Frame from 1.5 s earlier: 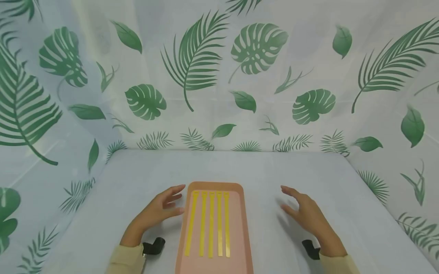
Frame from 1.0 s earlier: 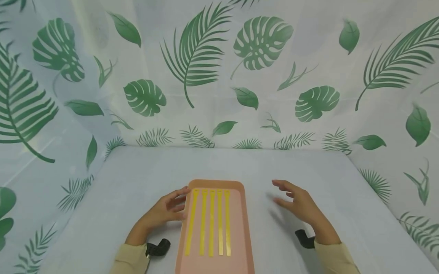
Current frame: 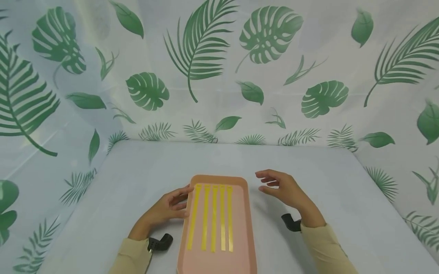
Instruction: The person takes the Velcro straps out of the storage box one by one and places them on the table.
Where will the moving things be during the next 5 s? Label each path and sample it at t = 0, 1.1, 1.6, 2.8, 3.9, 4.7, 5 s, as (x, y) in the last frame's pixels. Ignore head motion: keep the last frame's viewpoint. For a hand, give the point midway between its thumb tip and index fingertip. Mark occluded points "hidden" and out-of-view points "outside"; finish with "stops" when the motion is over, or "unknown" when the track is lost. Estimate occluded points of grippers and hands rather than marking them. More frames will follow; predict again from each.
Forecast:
yellow Velcro strap: (193, 217) (193, 217) (193, 217) (193, 217) (193, 202) (207, 195) (205, 184)
right hand: (265, 182) (236, 184) (222, 187) (201, 200) (200, 199) (211, 185) (215, 185)

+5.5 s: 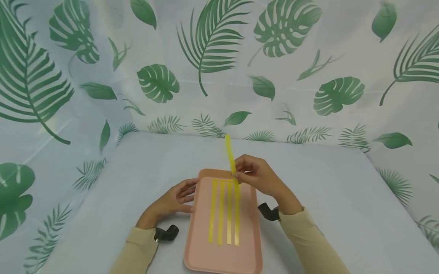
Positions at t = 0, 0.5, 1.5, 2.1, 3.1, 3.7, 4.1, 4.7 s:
yellow Velcro strap: (232, 161) (257, 169) (272, 189) (273, 201) (276, 208) (271, 213) stops
right hand: (240, 174) (261, 171) (274, 187) (275, 199) (280, 200) (271, 188) (261, 182) (243, 180)

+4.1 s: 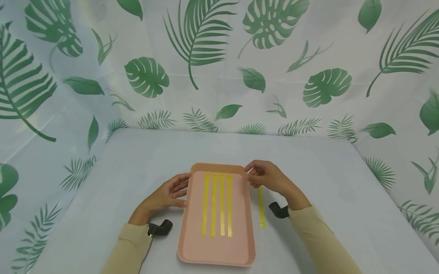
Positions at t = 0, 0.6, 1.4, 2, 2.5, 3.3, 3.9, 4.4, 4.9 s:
yellow Velcro strap: (206, 204) (206, 204) (206, 204) (206, 204) (206, 204) (203, 202) (199, 181) (209, 168) (223, 162)
right hand: (253, 175) (235, 173) (217, 181) (213, 189) (212, 190) (211, 183) (212, 175) (219, 171) (232, 170)

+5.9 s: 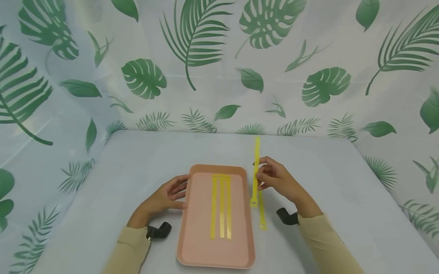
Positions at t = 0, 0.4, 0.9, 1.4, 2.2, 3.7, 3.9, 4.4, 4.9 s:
yellow Velcro strap: (256, 171) (266, 177) (272, 188) (274, 197) (274, 200) (269, 180) stops
right hand: (263, 172) (272, 176) (279, 184) (280, 194) (283, 196) (248, 177) (243, 179) (230, 186) (224, 190)

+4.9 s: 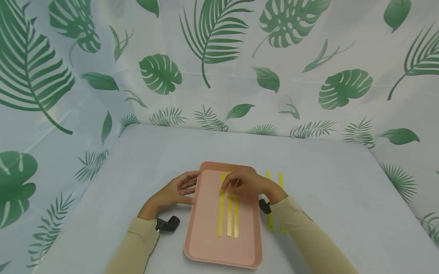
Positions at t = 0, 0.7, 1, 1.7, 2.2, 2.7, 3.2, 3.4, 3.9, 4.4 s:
yellow Velcro strap: (222, 205) (222, 205) (222, 205) (219, 199) (220, 178) (235, 166) (246, 163) (250, 164) (263, 167) (276, 173)
right hand: (234, 190) (229, 193) (229, 194) (231, 192) (234, 178) (245, 169) (254, 168) (258, 167) (270, 169) (284, 173)

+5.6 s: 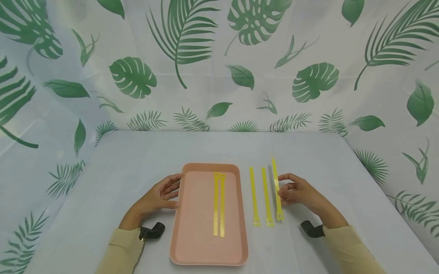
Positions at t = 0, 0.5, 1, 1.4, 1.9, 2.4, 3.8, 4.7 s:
right hand: (284, 186) (284, 194) (286, 192) (280, 183) (268, 177) (256, 173) (224, 179) (220, 187)

